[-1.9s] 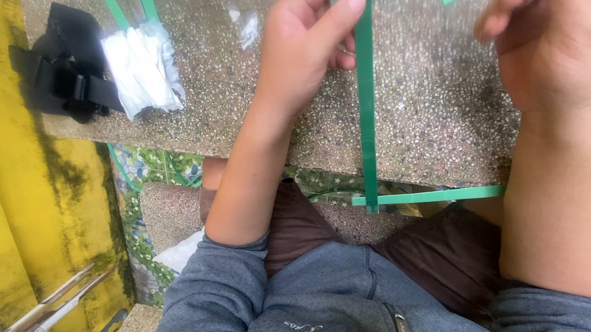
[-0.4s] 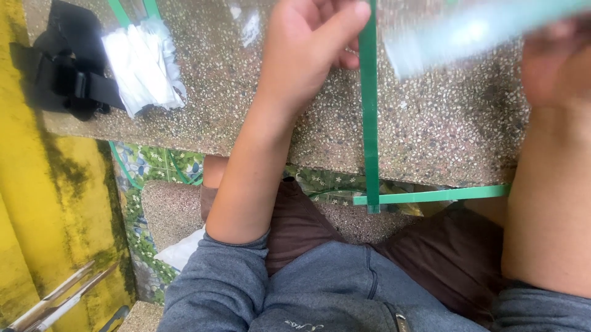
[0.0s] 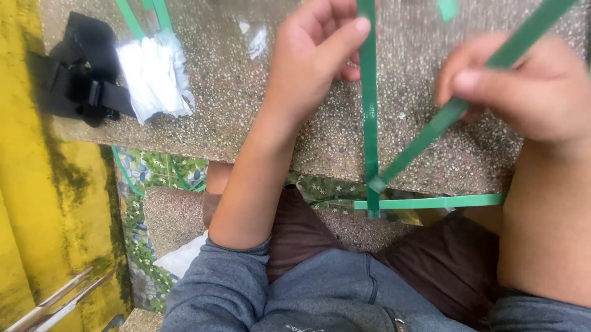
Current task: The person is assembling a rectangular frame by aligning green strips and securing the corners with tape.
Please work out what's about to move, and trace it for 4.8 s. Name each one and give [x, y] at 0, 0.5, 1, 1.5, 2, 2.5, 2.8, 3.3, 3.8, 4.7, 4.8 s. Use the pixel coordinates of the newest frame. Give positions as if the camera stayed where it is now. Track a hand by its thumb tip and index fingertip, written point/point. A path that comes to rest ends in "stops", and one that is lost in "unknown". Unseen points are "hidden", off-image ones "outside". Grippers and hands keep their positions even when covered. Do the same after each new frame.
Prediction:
single green plastic strip: [499, 63] [480, 7] [454, 3] outside [469, 1] [506, 4] [480, 3] hidden hidden outside outside
left hand: [364, 25]/[365, 22] [347, 8]/[370, 9] [367, 24]/[370, 15] [368, 20]/[367, 16] [368, 20]/outside [367, 20]/outside [366, 21]/outside [368, 21]/[367, 4] [367, 19]/[363, 12] [370, 21]/[372, 10] [370, 22]/[371, 12]
right hand: [464, 74]/[446, 91] outside/[514, 12] outside outside outside outside/[568, 7] outside outside [590, 13]/[525, 17] outside/[501, 13] outside/[499, 15]

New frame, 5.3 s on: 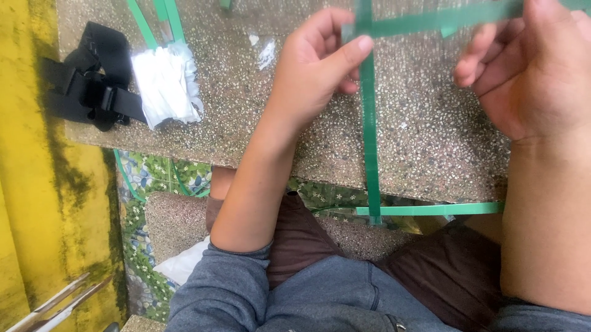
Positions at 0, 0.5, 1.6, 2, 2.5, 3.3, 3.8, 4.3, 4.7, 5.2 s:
taped green strip frame: [369, 124] [338, 126] [331, 123] [332, 121] [332, 119] [332, 119] [342, 121] [340, 117] [339, 119] [345, 127]
single green plastic strip: [480, 14] [456, 27] [448, 25] [447, 14] [438, 2] outside [449, 3] outside outside outside
left hand: [367, 41]/[366, 41] [329, 42]/[325, 46] [328, 41]/[322, 45] [325, 40]/[323, 42] [324, 35]/[318, 37] [323, 33]/[319, 37] [336, 41]/[333, 44] [330, 30]/[331, 37] [329, 39]/[324, 47] [331, 46]/[325, 57]
right hand: outside/[496, 26] [461, 93]/[464, 78] [544, 121]/[556, 108] [568, 113]/[562, 119] [541, 112]/[553, 105] [556, 117]/[552, 115] [572, 122]/[568, 123] [574, 98]/[566, 94] [566, 91]/[567, 77] [563, 78]/[565, 66]

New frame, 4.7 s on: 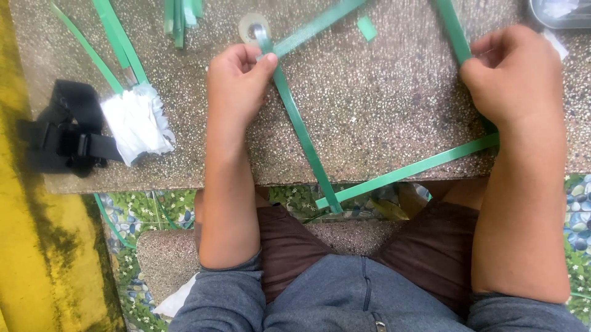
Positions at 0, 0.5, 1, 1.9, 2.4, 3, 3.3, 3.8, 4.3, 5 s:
taped green strip frame: [298, 124] [305, 131] [307, 127] [306, 125] [304, 122] [304, 122] [305, 122] [305, 121] [306, 122] [312, 124]
single green plastic strip: [349, 5] [359, 3] [360, 2] [345, 15] [340, 18] [342, 16] [342, 16] [348, 12] [347, 13] [353, 19]
right hand: [477, 66]/[475, 54] [470, 56]/[470, 46] [469, 44]/[466, 31] [462, 48]/[479, 46] [461, 47]/[481, 46] [461, 47]/[480, 48] [460, 47]/[480, 48] [459, 48]/[480, 45] [461, 44]/[478, 45] [482, 13]/[489, 18]

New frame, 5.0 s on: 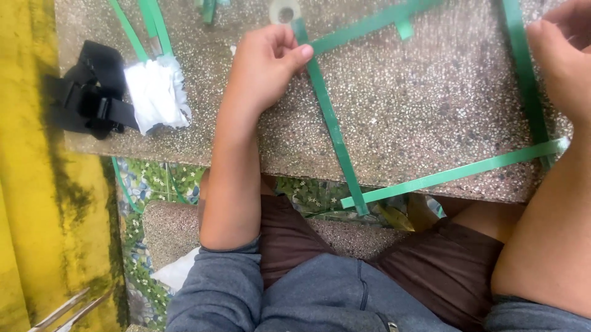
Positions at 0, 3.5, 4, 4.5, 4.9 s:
single green plastic strip: [392, 15] hidden hidden hidden [355, 24]
right hand: [536, 26]/[543, 33] [382, 151]/[393, 157] [363, 183]/[388, 179] [359, 190]/[389, 188] [358, 189]/[383, 184]

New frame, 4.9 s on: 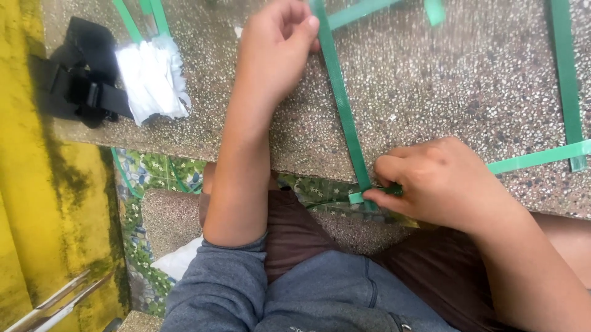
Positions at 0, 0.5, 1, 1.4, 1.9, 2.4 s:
single green plastic strip: [379, 4] [341, 23] [350, 17] [358, 12] outside outside
left hand: [310, 21]/[318, 29] [312, 19]/[315, 40] [310, 32]/[309, 49] [312, 21]/[316, 36] outside [302, 16]/[305, 2]
right hand: [370, 191]/[399, 187] [370, 121]/[357, 96] [364, 166]/[390, 170] [350, 143]/[355, 117] [345, 153]/[346, 119] [351, 144]/[348, 113]

